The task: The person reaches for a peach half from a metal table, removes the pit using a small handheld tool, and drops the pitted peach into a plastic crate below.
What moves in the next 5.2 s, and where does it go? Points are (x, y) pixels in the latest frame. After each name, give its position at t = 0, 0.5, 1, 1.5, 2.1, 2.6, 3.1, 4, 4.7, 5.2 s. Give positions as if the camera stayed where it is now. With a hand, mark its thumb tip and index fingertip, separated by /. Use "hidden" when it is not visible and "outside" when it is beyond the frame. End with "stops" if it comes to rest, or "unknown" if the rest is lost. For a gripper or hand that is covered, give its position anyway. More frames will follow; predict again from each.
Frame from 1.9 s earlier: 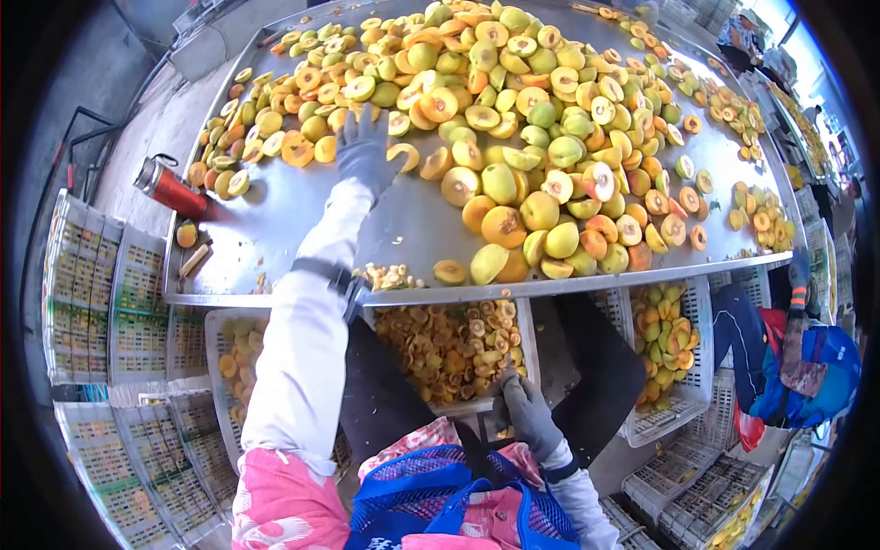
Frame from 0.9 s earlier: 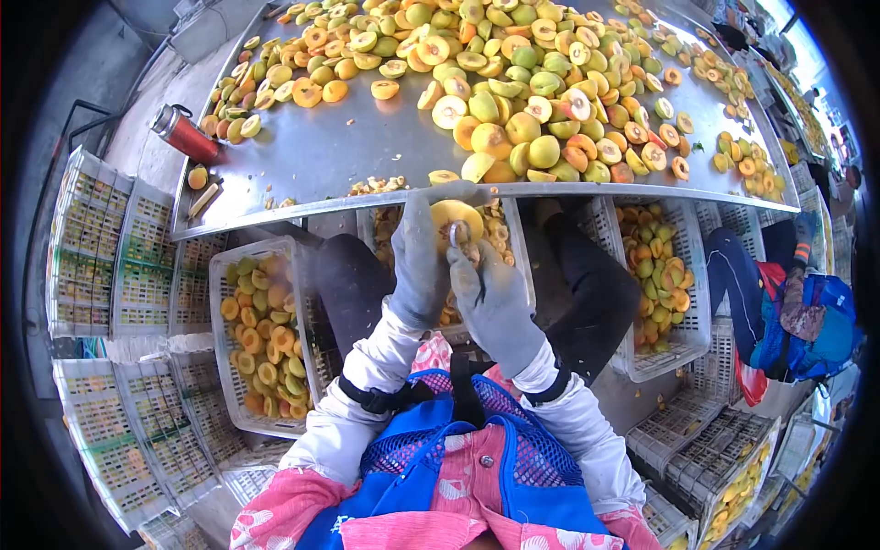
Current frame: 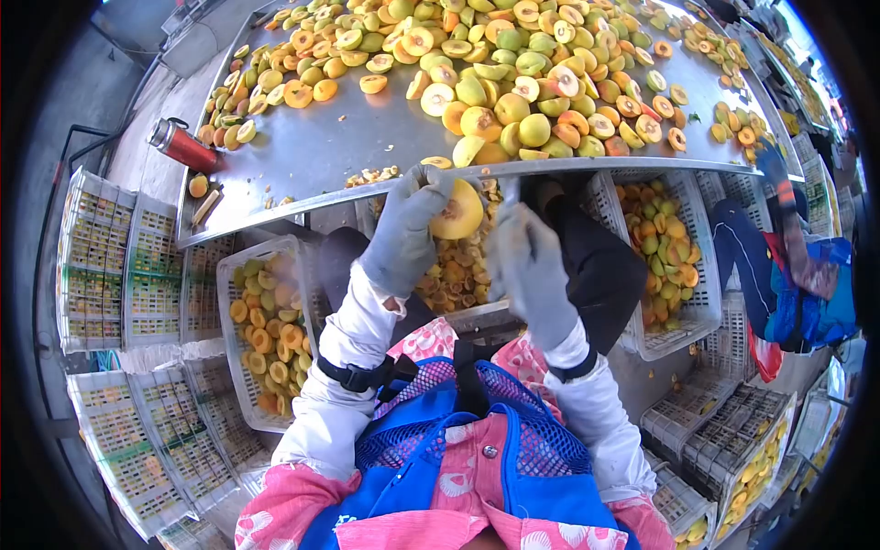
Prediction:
small metal pitting tool: (510, 192) (478, 219) (469, 246) (473, 267) (446, 260) (422, 247) (477, 227) (457, 225) (458, 265) (455, 287)
yellow peach half: (458, 209) (474, 209) (477, 220) (493, 236) (458, 230) (372, 238) hidden hidden hidden hidden
small yellow peach half: (436, 162) (436, 162) (436, 162) (436, 162) (436, 162) (436, 162) (436, 162) (452, 206) (454, 239) (468, 246)
left hand: (444, 180)/(472, 181) (437, 178)/(477, 173) (468, 182)/(490, 193) (483, 202)/(512, 223) (449, 207)/(470, 220) (345, 220)/(379, 218) (402, 165)/(389, 153) (421, 177)/(466, 188) (432, 196)/(475, 223) (454, 204)/(489, 246)
right hand: (509, 215)/(485, 233) (466, 243)/(471, 249) (462, 250)/(457, 276) (489, 248)/(478, 302) (450, 244)/(448, 291) (429, 249)/(428, 287) (475, 228)/(494, 234) (449, 249)/(465, 243) (446, 269)/(443, 294) (465, 260)/(458, 318)

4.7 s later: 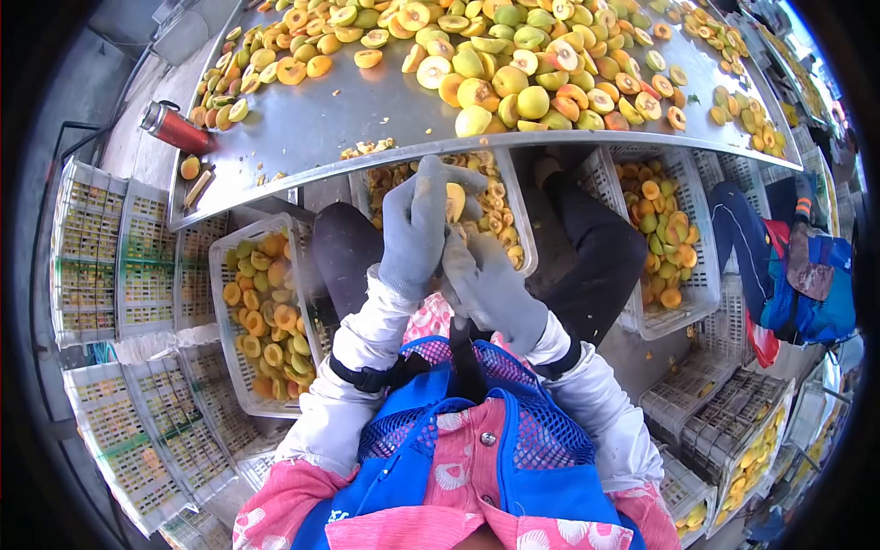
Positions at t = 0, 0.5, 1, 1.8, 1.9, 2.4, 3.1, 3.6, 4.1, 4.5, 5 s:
small metal pitting tool: (458, 231) (455, 252) (439, 232) (476, 184) (468, 170) (445, 185) (436, 237) (443, 234) (438, 219) (488, 218) (459, 156)
small yellow peach half: (454, 202) (469, 210) (332, 227) hidden hidden hidden hidden hidden hidden hidden hidden
large yellow-green peach half: (473, 121) (473, 121) (473, 121) (452, 102) (443, 110) (447, 167) (448, 186) (466, 197) hidden hidden hidden
pale yellow peach half: (433, 71) (433, 71) (433, 71) (433, 71) (433, 71) (433, 71) (433, 71) (433, 71) (433, 71) (433, 71) (412, 117)
left hand: (431, 156)/(475, 187) (453, 165)/(489, 212) (306, 211)/(328, 203) (445, 91)/(444, 89) (422, 102)/(443, 96) (435, 161)/(440, 140) (426, 158)/(448, 161) (435, 166)/(488, 175) (270, 266)/(254, 269) (412, 85)/(419, 55) (421, 117)/(413, 104)
right hand: (446, 234)/(441, 263) (466, 224)/(458, 285) (449, 221)/(444, 273) (465, 204)/(474, 215) (459, 189)/(456, 205) (436, 214)/(436, 216) (448, 215)/(440, 272) (460, 209)/(449, 265) (452, 210)/(444, 263) (489, 218)/(481, 251) (456, 174)/(457, 196)

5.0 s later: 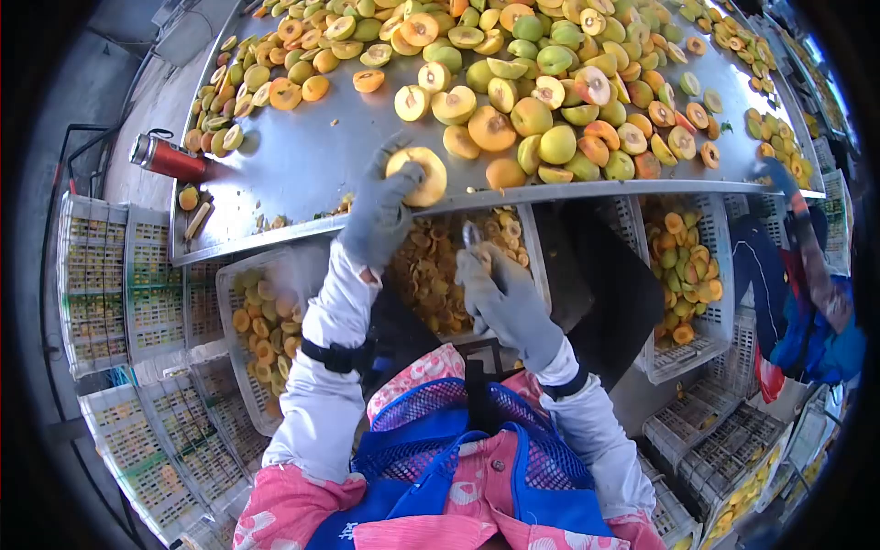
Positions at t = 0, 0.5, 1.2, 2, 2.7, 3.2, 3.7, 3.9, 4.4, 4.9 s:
small metal pitting tool: (470, 235) (459, 299) (443, 320) (453, 303) (455, 329) (456, 345) (440, 287) (453, 285) (509, 290) (482, 307)
pale yellow peach half: (417, 176) (449, 307) (430, 318) (445, 327) (449, 311) (473, 313) hidden hidden hidden hidden
orange peach half: (461, 142) (461, 142) (461, 142) (461, 142) (461, 142) (461, 142) (461, 142) (461, 142) (461, 142) (478, 293)
golden yellow peach half: (411, 103) (411, 103) (411, 103) (411, 103) (411, 103) (411, 103) (411, 103) (411, 103) (417, 119) (445, 175)
left hand: (428, 175)/(418, 155) (431, 295)/(453, 242) (429, 303)/(462, 273) (419, 299)/(448, 259) (460, 280)/(471, 272) (453, 290)/(496, 280) (261, 305)/(247, 301) (243, 284)/(230, 279) (419, 124)/(398, 107) (458, 260)/(492, 257)
right hand: (466, 260)/(467, 281) (447, 331)/(441, 327) (434, 344)/(429, 327) (439, 341)/(427, 346) (475, 345)/(459, 393) (475, 318)/(461, 377) (447, 292)/(446, 330) (457, 287)/(458, 326) (511, 295)/(498, 323) (480, 337)/(472, 336)

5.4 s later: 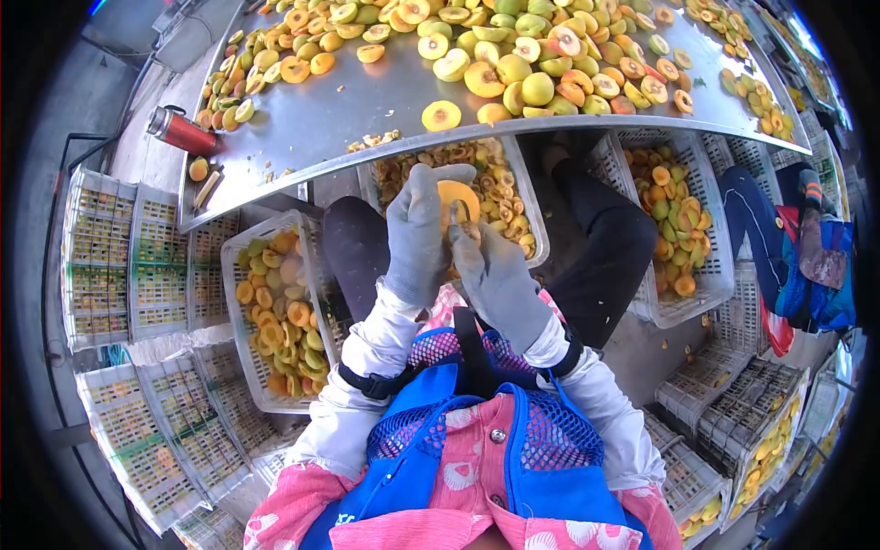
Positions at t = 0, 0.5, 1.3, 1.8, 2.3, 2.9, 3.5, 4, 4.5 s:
small metal pitting tool: (458, 214) (468, 233) (465, 232) (464, 255) (454, 246) (416, 222) (476, 192) (458, 180) (460, 205)
orange peach half: (457, 205) (452, 202) (454, 204) (463, 213) (472, 211) (341, 222) hidden hidden hidden
golden yellow peach half: (440, 117) (440, 117) (440, 117) (440, 117) (440, 117) (440, 117) (445, 113) (446, 157) (454, 188)
left hand: (420, 170)/(464, 175) (441, 168)/(458, 165) (442, 170)/(460, 173) (455, 178)/(491, 200) (468, 174)/(490, 200) (307, 210)/(339, 199) (446, 108)/(425, 90) (438, 136)/(455, 129) (417, 169)/(453, 154)
right hand: (454, 236)/(459, 236) (448, 236)/(445, 241) (446, 238)/(445, 267) (469, 221)/(468, 282) (461, 215)/(465, 269) (416, 224)/(417, 265) (474, 198)/(494, 197) (457, 202)/(453, 218) (444, 236)/(460, 230)

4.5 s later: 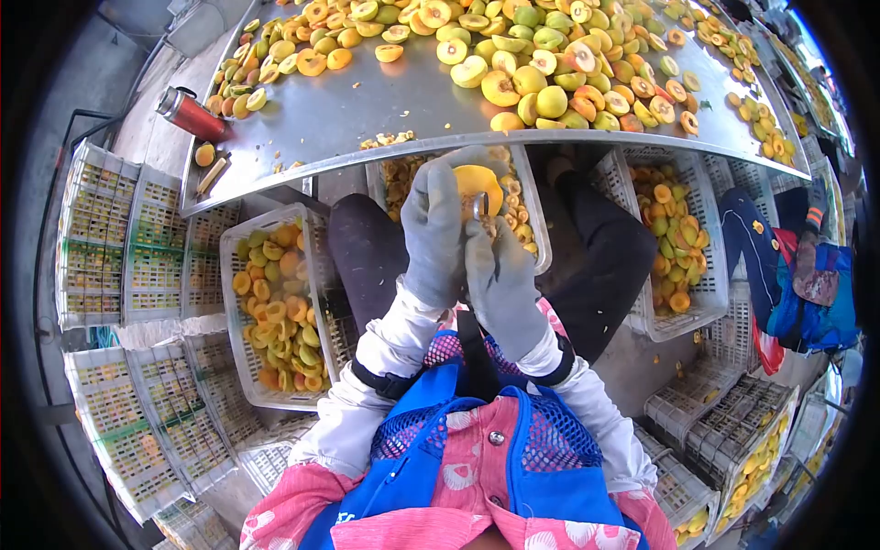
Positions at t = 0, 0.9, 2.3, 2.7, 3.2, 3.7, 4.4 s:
small metal pitting tool: (480, 208) (482, 235) (521, 233) (535, 200) hidden hidden (468, 246)
golden yellow peach half: (476, 190) (494, 193) hidden hidden hidden hidden hidden
greenish yellow peach half: (469, 71) (469, 71) (459, 85) (491, 159) (527, 301) (505, 318) (461, 238)
left hand: (445, 168)/(477, 157) (481, 164)/(499, 180) (462, 98)/(460, 69) (497, 145)/(494, 140) (526, 278)/(557, 279) (489, 296)/(533, 271) (423, 206)/(463, 200)
right hand: (464, 235)/(476, 232) (489, 210)/(486, 256) (524, 234)/(503, 261) (515, 234)/(537, 212) (527, 280)/(497, 289) (511, 302)/(501, 291) (463, 273)/(472, 270)

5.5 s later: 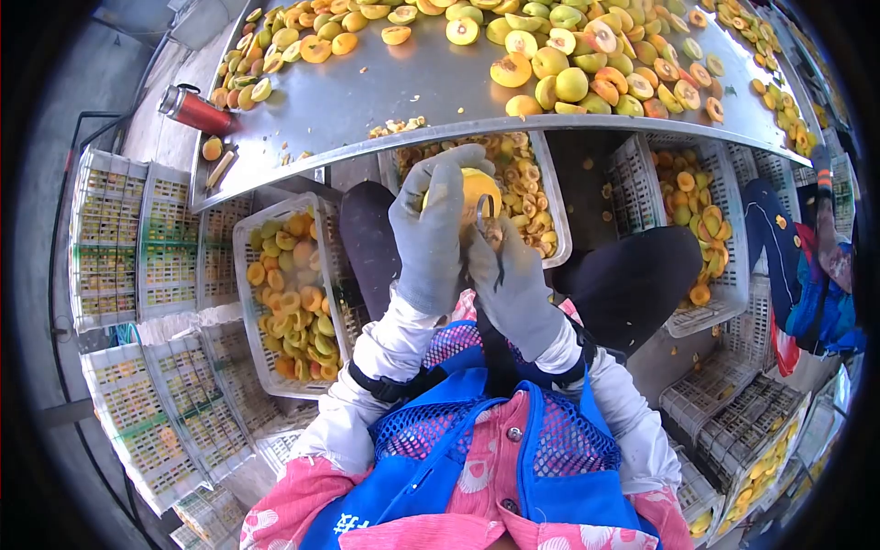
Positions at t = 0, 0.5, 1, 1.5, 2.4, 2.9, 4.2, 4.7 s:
small metal pitting tool: (485, 212) (480, 236) (479, 195) (483, 228) (504, 214) hidden (506, 206) (491, 225)
greenish yellow peach half: (470, 195) (459, 199) (466, 176) (473, 188) (510, 205) (498, 190) hidden hidden
left hand: (451, 165)/(475, 156) (467, 175)/(474, 165) (448, 147)/(468, 137) (480, 159)/(488, 148) (510, 167)/(531, 185) (516, 169)/(520, 164) (293, 333)/(269, 320) (317, 334)/(300, 336)
right hand: (461, 247)/(480, 239) (452, 250)/(458, 250) (458, 231)/(476, 217) (456, 235)/(456, 254) (501, 224)/(497, 272) (499, 221)/(492, 270) (507, 213)/(503, 246) (491, 224)/(488, 261)

